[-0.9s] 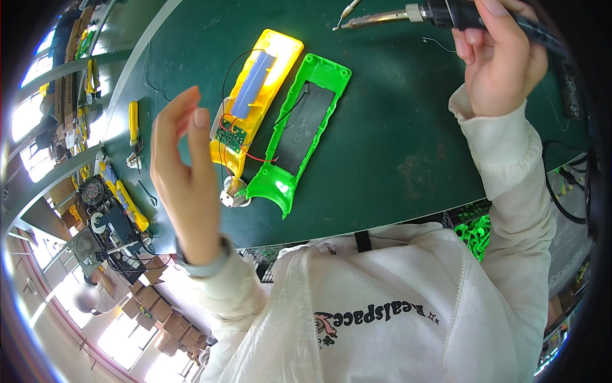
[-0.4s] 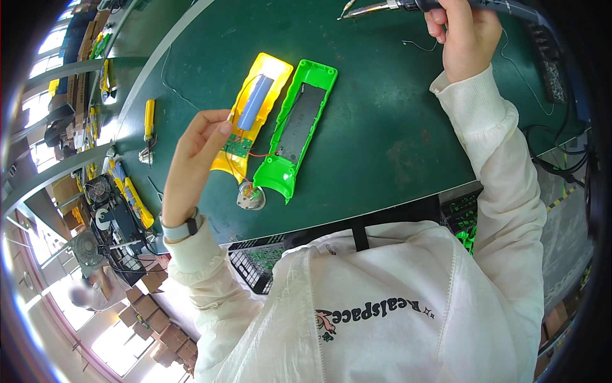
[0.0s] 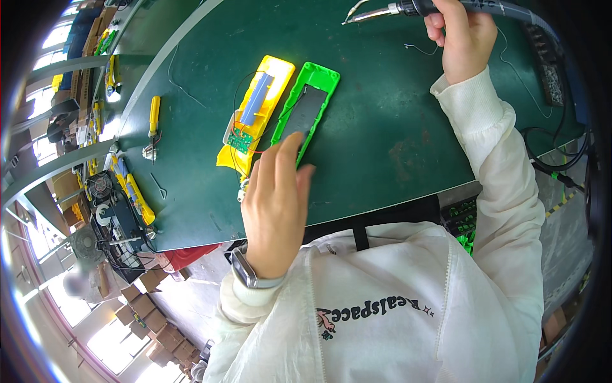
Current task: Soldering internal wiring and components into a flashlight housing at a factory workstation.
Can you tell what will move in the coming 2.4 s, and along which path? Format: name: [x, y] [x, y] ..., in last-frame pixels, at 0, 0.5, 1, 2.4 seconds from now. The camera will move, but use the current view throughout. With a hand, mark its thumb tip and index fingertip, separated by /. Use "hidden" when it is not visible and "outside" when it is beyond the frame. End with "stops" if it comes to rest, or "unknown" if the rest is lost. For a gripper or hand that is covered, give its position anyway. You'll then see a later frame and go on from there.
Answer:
green flashlight housing half with solar panel: [303, 115] [242, 111] [258, 111] outside
yellow flashlight housing half with battery and wired reflector: [253, 108] [253, 108] [273, 117] outside
soldering iron: [423, 6] [427, 7] [430, 15] outside
left hand: [302, 166]/[295, 142] [207, 129]/[218, 119] [263, 159]/[231, 113] outside
right hand: outside/[438, 1] outside/[437, 3] outside/[433, 9] outside

